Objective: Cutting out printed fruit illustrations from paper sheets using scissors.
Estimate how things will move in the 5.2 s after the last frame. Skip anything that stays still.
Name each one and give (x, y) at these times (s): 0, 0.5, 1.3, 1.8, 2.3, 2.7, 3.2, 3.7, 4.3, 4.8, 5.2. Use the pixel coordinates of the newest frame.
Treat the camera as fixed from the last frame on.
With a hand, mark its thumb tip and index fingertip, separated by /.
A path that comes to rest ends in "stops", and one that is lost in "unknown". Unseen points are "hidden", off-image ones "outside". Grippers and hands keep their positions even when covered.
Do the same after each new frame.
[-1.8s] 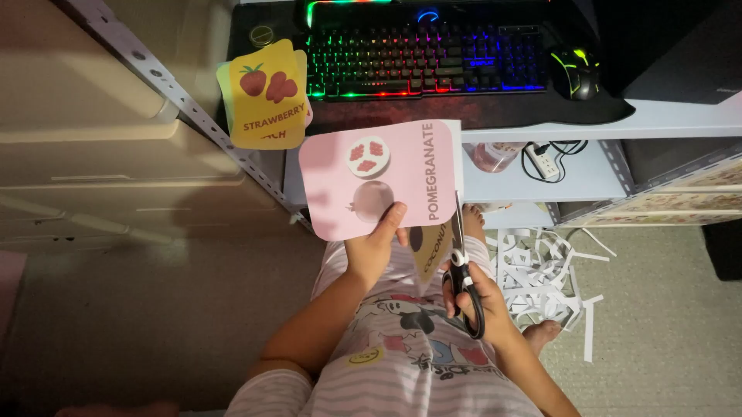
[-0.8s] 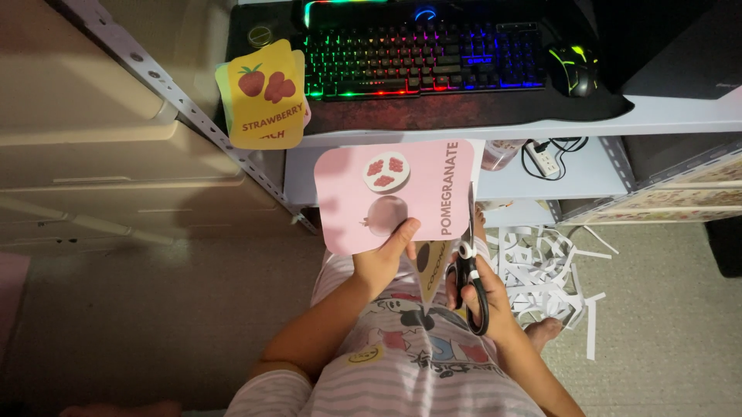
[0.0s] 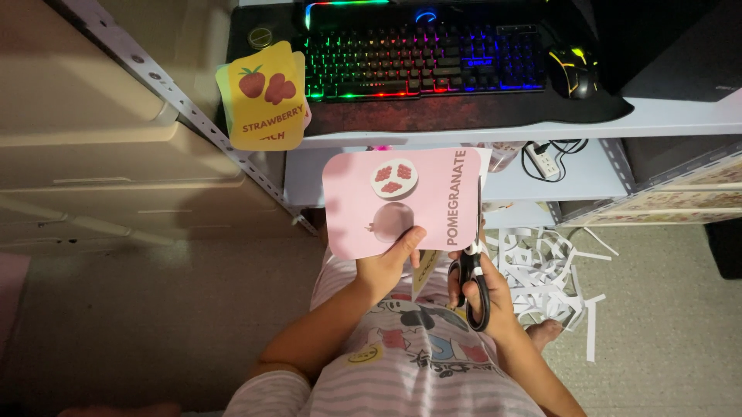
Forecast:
pink pomegranate card: (401, 202) (408, 210) (418, 220) (420, 221) (421, 217) (424, 220) (416, 208) (408, 198) (411, 199) (409, 188) (408, 177)
black-handled scissors: (474, 249) (482, 248) (492, 244) (496, 241) (498, 241) (501, 241) (494, 243) (489, 245) stops
left hand: (422, 232)/(414, 234) (425, 240)/(417, 234) (430, 249)/(420, 264) (430, 254)/(417, 266) (427, 251)/(415, 265) (428, 254)/(419, 264) (414, 245)/(407, 243) (402, 235)/(396, 244) (402, 237)/(394, 246) (395, 225)/(387, 228) (392, 213)/(382, 213)
right hand: (468, 286)/(450, 256) (475, 282)/(456, 246) (483, 282)/(473, 233) (493, 280)/(484, 228) (496, 282)/(485, 231) (500, 283)/(486, 231) (493, 285)/(474, 241) (488, 289)/(468, 251) (492, 289)/(469, 250) (494, 291)/(469, 254) (490, 292)/(468, 256)

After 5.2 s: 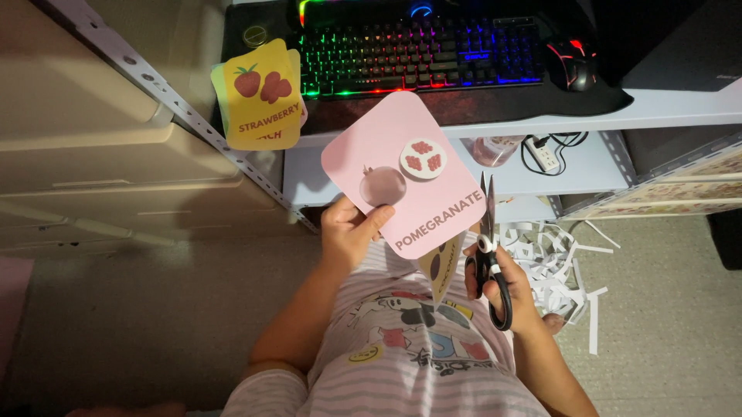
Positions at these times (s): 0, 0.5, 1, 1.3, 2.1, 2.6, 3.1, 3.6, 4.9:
pink pomegranate card: (403, 175) (405, 166) (365, 147) (268, 89) (254, 98) stops
yellow coconut card: (439, 265) (439, 265) (439, 265) (439, 265) (424, 195) (353, 220) (42, 400) (478, 167) hidden
black-handled scissors: (486, 244) (484, 244) (457, 240) (429, 242) (472, 237) (487, 189) (448, 127) (532, 170) (465, 257)
left hand: (389, 211)/(379, 211) (389, 198)/(380, 195) (351, 166)/(341, 151) (243, 83)/(215, 53) (434, 225)/(431, 211) (355, 218)/(357, 204) (270, 213)/(282, 181) (460, 227)/(467, 218) (370, 183)/(349, 172)
right hand: (488, 289)/(466, 253) (485, 287)/(466, 255) (448, 253)/(454, 240) (422, 260)/(432, 243) (461, 247)/(462, 248) (499, 224)/(502, 187) (477, 153)/(465, 116) (479, 182)/(507, 167) (472, 310)/(435, 269)

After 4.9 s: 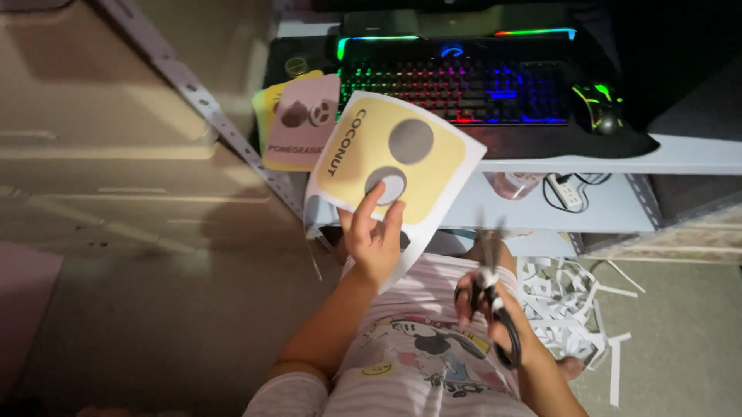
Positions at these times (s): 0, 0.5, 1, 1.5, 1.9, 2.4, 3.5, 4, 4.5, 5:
yellow coconut card: hidden (401, 190) (359, 201) (320, 253) hidden hidden (442, 244) (417, 249) (431, 253) (485, 263)
black-handled scissors: (487, 278) (448, 278) (445, 270) (446, 268) (446, 270) (461, 270) (462, 273) (466, 274) (466, 271) (481, 274)
left hand: (400, 203)/(383, 191) (415, 224)/(378, 205) (410, 227)/(392, 214) (415, 235)/(392, 216) (419, 239)/(394, 216) (433, 234)/(400, 212) (431, 247)/(401, 217) (434, 255)/(407, 225) (436, 255)/(409, 225) (446, 262)/(420, 230)
right hand: (492, 330)/(456, 288) (461, 323)/(423, 288) (450, 319)/(421, 276) (449, 309)/(422, 274) (447, 307)/(422, 278) (460, 309)/(435, 277) (460, 313)/(438, 282) (465, 315)/(440, 280) (459, 308)/(442, 281) (456, 298)/(453, 276)

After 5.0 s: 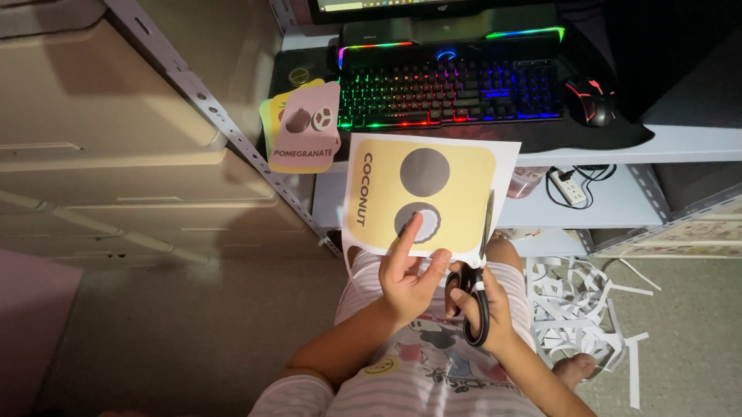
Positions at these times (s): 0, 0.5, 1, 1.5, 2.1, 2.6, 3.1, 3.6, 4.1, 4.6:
yellow coconut card: (421, 197) (433, 205) (433, 207) (442, 216) (436, 204) (443, 212) (445, 214) stops
black-handled scissors: (479, 265) (489, 266) (490, 267) (501, 264) (503, 257) (509, 253) stops
left hand: (442, 253)/(416, 222) (448, 262)/(427, 232) (450, 266)/(428, 234) (455, 274)/(436, 242) (440, 254)/(424, 224) (453, 263)/(431, 230) (453, 263)/(432, 229) (455, 267)/(433, 233) stops
right hand: (455, 289)/(451, 268) (463, 286)/(462, 255) (464, 286)/(464, 258) (473, 283)/(476, 255) (482, 289)/(478, 263) (489, 285)/(495, 242) stops

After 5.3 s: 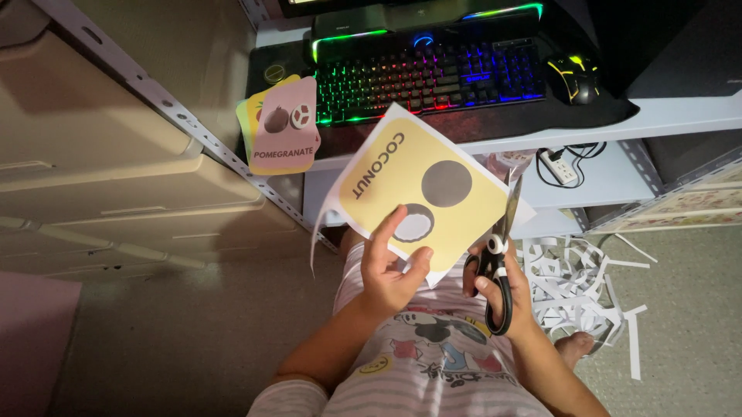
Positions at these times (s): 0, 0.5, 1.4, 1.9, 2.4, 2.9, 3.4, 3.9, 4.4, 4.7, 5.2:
yellow coconut card: (423, 196) (418, 190) (410, 176) (415, 177) (413, 175) (410, 170) (411, 172) (425, 182) (425, 181) (427, 185) (434, 192)
black-handled scissors: (496, 244) (495, 247) (486, 258) (488, 258) (487, 258) (482, 263) (484, 264) (488, 262) (487, 260) (490, 262) (496, 261)
left hand: (428, 249)/(397, 213) (421, 244)/(392, 204) (408, 221)/(380, 182) (410, 227)/(387, 188) (406, 227)/(382, 188) (397, 218)/(379, 176) (398, 220)/(382, 174) (407, 230)/(396, 183) (408, 231)/(394, 184) (408, 233)/(399, 186) (412, 237)/(405, 191)
right hand: (479, 277)/(473, 248) (477, 281)/(471, 255) (473, 291)/(463, 269) (475, 293)/(466, 267) (474, 292)/(465, 270) (472, 296)/(463, 275) (471, 297)/(464, 278) (473, 294)/(465, 273) (473, 292)/(467, 274) (474, 294)/(467, 273) (475, 288)/(471, 258)

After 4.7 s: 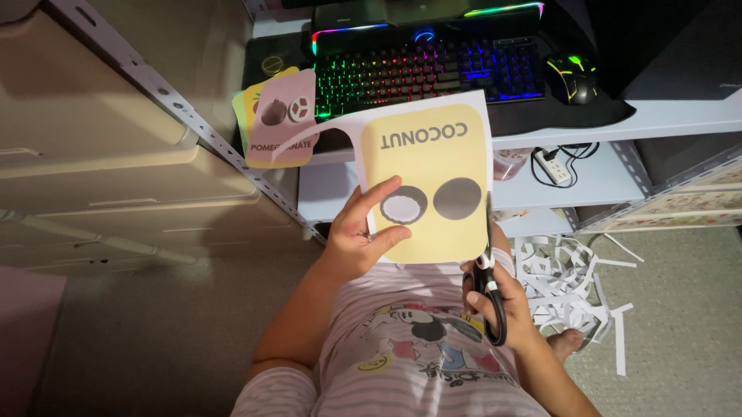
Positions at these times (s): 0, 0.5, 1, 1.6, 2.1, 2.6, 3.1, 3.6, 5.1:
yellow coconut card: (425, 183) (432, 191) (437, 205) (441, 207) (447, 219) (451, 226) (452, 233) (453, 240) (438, 241)
black-handled scissors: (486, 261) (492, 260) (493, 258) (496, 257) (503, 254) (505, 253) (509, 250) (514, 247) (513, 253)
left hand: (405, 231)/(397, 183) (410, 235)/(403, 188) (415, 230)/(410, 184) (416, 234)/(413, 192) (427, 243)/(419, 199) (432, 246)/(425, 204) (435, 250)/(431, 211) (433, 258)/(433, 218) (407, 260)/(417, 207)
right hand: (469, 293)/(463, 271) (471, 287)/(467, 257) (471, 290)/(472, 250) (471, 287)/(470, 258) (476, 288)/(474, 259) (476, 280)/(478, 249) (482, 276)/(482, 248) (487, 276)/(497, 236) (495, 290)/(491, 266)

